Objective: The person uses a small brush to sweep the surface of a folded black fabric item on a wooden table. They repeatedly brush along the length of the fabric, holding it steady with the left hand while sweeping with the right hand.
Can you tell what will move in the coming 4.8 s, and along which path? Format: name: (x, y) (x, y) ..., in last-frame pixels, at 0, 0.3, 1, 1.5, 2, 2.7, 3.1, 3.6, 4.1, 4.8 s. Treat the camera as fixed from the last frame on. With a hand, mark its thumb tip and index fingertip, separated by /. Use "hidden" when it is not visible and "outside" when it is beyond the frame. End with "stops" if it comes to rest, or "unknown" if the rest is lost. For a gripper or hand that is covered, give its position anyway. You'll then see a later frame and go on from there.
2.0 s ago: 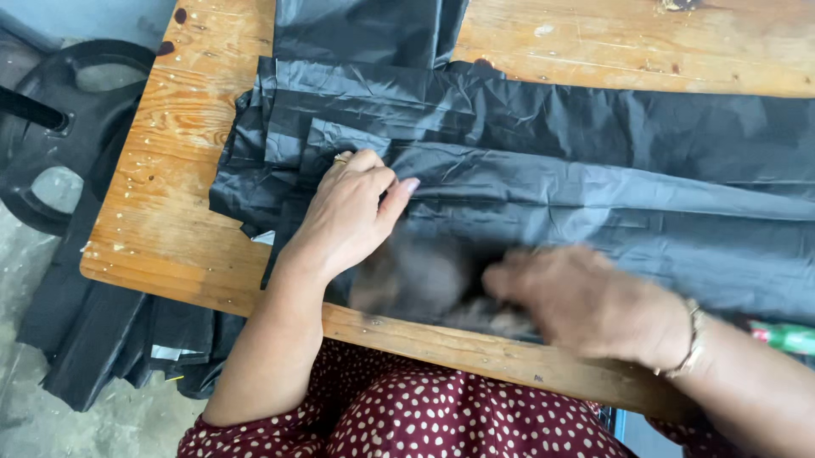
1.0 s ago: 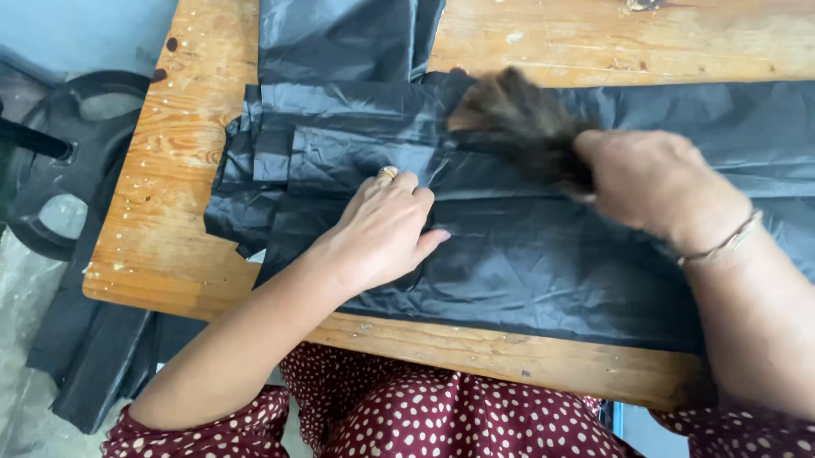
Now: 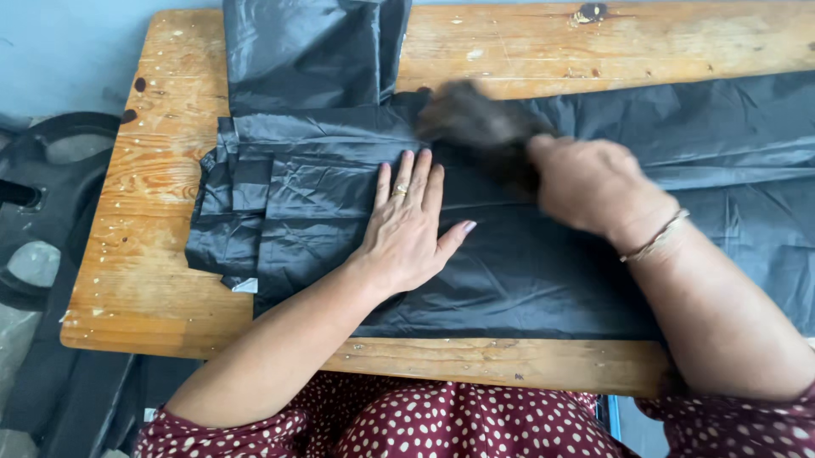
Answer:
brown feather duster with green handle: (516, 153) (549, 148) (600, 199) (522, 188) (556, 159) (559, 174) (545, 196) (651, 170) (545, 191) (518, 209)
long folded black fabric with yellow stripe: (522, 216) (522, 216) (517, 263) (438, 236) (454, 233) (422, 247) (419, 252) (374, 257) (363, 256) (363, 256)
left hand: (472, 225)/(438, 168) (474, 225)/(441, 166) (474, 275)/(435, 209) (391, 220)/(371, 164) (443, 219)/(414, 168) (402, 238)/(375, 186) (414, 215)/(396, 166) (472, 223)/(456, 174) (465, 220)/(450, 173) (442, 209)/(445, 178)
right hand: (554, 172)/(546, 161) (589, 174)/(578, 163) (632, 231)/(631, 224) (549, 230)/(517, 195) (558, 197)/(556, 169) (559, 220)/(555, 190) (565, 237)/(555, 188) (648, 210)/(649, 180) (550, 240)/(544, 198) (530, 252)/(523, 219)

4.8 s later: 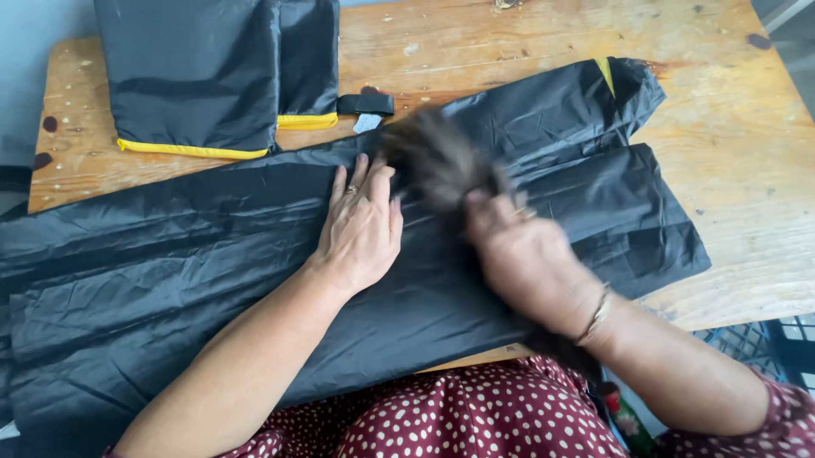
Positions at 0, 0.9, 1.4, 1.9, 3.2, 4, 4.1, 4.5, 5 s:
brown feather duster with green handle: (469, 191) (584, 144) (508, 173) (444, 224) (453, 227) (438, 215) (462, 184) (472, 194) (552, 158)
left hand: (395, 202)/(392, 172) (398, 199)/(390, 194) (412, 197)/(372, 147) (414, 197)/(364, 137) (423, 202)/(372, 141) (413, 193)/(360, 130) (411, 192)/(359, 129) (366, 177)/(335, 130) (333, 132)/(320, 116)
right hand: (487, 231)/(475, 200) (586, 188)/(579, 149) (522, 215)/(514, 179) (451, 275)/(431, 239) (471, 280)/(447, 238) (442, 263)/(422, 225) (483, 225)/(470, 188) (488, 233)/(472, 202) (557, 195)/(555, 187)

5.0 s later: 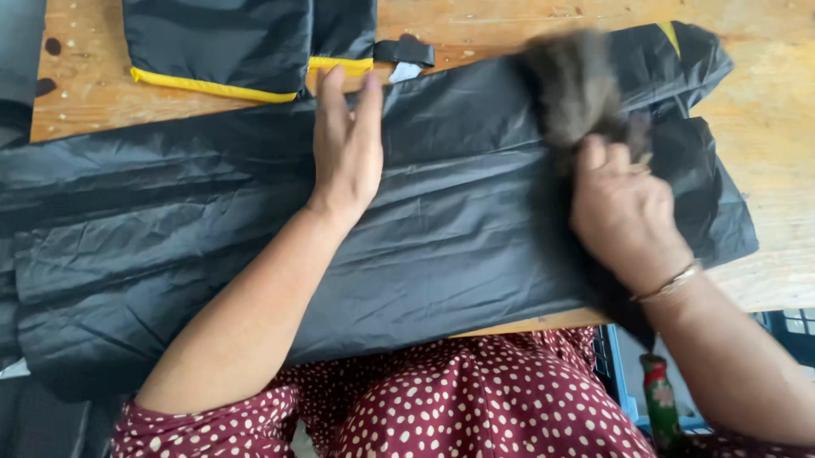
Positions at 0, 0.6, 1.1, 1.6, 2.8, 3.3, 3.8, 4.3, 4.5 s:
brown feather duster with green handle: (596, 130) (700, 118) (477, 192) (670, 135) (710, 155) (706, 142) (666, 176) (657, 194) (654, 206)
long folded black fabric with yellow stripe: (363, 229) (403, 199) (398, 209) (408, 191) (408, 191) (408, 191) (399, 188) (393, 198) (386, 205)
left hand: (366, 78)/(350, 65) (406, 152)/(394, 155) (373, 105)/(365, 80) (375, 141)/(388, 130) (405, 168)/(387, 153) (433, 86)/(431, 60) (458, 100)/(428, 64) (431, 85)/(423, 72) (415, 80)/(423, 63)
right hand: (598, 170)/(596, 162) (698, 168)/(702, 151) (528, 252)/(497, 193) (664, 183)/(666, 152) (703, 203)/(706, 181) (697, 184)/(714, 140) (624, 201)/(679, 131) (640, 213)/(666, 141) (639, 239)/(655, 169)

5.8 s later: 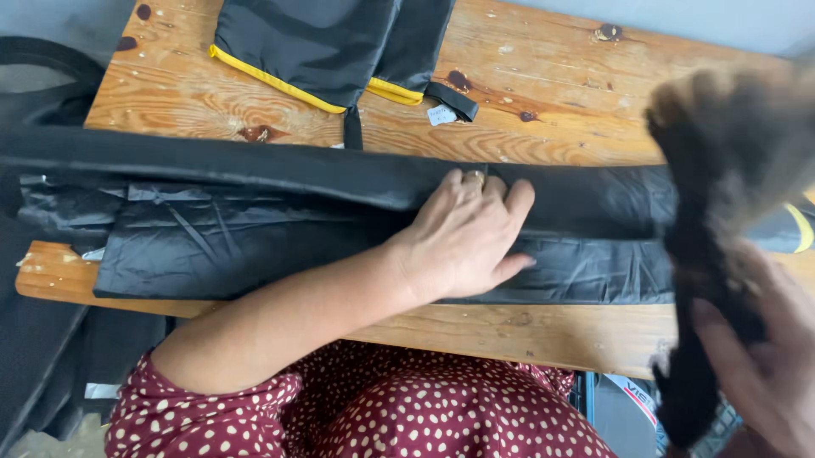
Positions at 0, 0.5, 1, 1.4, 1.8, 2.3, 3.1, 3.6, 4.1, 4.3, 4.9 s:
brown feather duster with green handle: (703, 261) (628, 217) (603, 200) (573, 199) (592, 186) (540, 174) (570, 180) (585, 188) (585, 188) (585, 188) (488, 187)
long folded black fabric with yellow stripe: (395, 216) (411, 241) (413, 225) (418, 208) (409, 224) (415, 211) stops
left hand: (531, 258)/(510, 204) (492, 269)/(498, 269) (516, 291)/(531, 226) (543, 278)/(508, 241) (495, 219)/(470, 156) (491, 300)/(490, 178) (507, 299)/(524, 194) (510, 281)/(507, 172) (509, 278)/(513, 191) (509, 280)/(509, 194) (499, 283)/(501, 246)
right hand: (701, 305)/(724, 246) (635, 240)/(642, 173) (606, 219)/(605, 154) (573, 234)/(575, 176) (601, 200)/(598, 143) (549, 193)/(545, 148) (537, 202)/(591, 112) (515, 240)/(512, 239) (513, 263)/(533, 273) (508, 261)/(523, 268) (502, 210)/(492, 179)

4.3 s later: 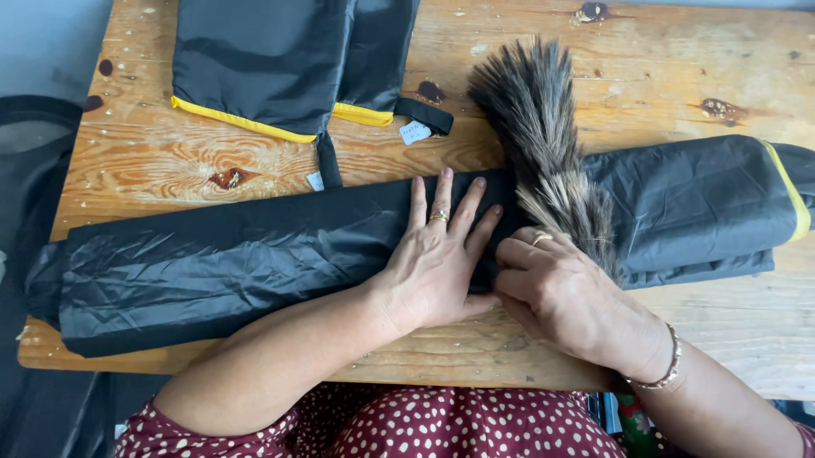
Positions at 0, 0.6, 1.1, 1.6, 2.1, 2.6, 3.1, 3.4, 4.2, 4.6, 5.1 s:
brown feather duster with green handle: (573, 214) (476, 201) (644, 157) (557, 175) (493, 192) (634, 159) (556, 179) (584, 163) (536, 193) (615, 186) (580, 187)
long folded black fabric with yellow stripe: (388, 244) (388, 244) (388, 244) (388, 244) (388, 244) (388, 244) (388, 244) (388, 244) (377, 260) (323, 256) (309, 261)
left hand: (502, 301)/(499, 207) (494, 300)/(495, 260) (501, 297)/(499, 251) (507, 318)/(494, 251) (473, 265)/(449, 176) (497, 292)/(447, 167) (498, 295)/(442, 167) (497, 300)/(442, 166) (487, 299)/(494, 218) (420, 287)/(416, 216) (506, 260)/(489, 176)
right hand: (490, 295)/(508, 299) (491, 225)/(479, 192) (647, 187)/(659, 179) (559, 214)/(565, 199) (510, 221)/(510, 220) (638, 185)/(641, 185) (569, 203)/(573, 207) (591, 197)/(593, 195) (547, 217)/(548, 222) (617, 227)/(623, 220) (593, 227)/(596, 211)

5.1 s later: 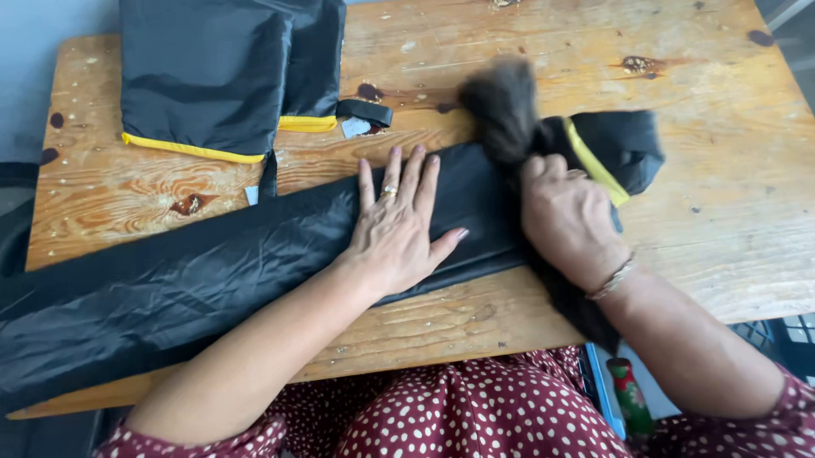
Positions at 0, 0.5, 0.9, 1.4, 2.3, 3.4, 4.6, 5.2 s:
brown feather duster with green handle: (522, 155) (481, 179) (569, 144) (535, 143) (535, 152) (575, 176) (516, 153) (478, 165)
long folded black fabric with yellow stripe: (267, 261) (236, 278) (237, 276) (246, 267) stops
left hand: (462, 234)/(433, 158) (449, 246)/(428, 165) (467, 240)/(453, 170) (481, 268)/(471, 190) (470, 245)/(479, 225) (501, 279)/(469, 183) (499, 277)/(467, 191) (498, 283)/(468, 192)
right hand: (542, 191)/(542, 175) (500, 214)/(498, 185) (576, 171)/(583, 172) (546, 177)/(548, 163) (525, 168)/(535, 135) (493, 242)/(478, 228) (530, 190)/(517, 142) (482, 203)/(473, 175)

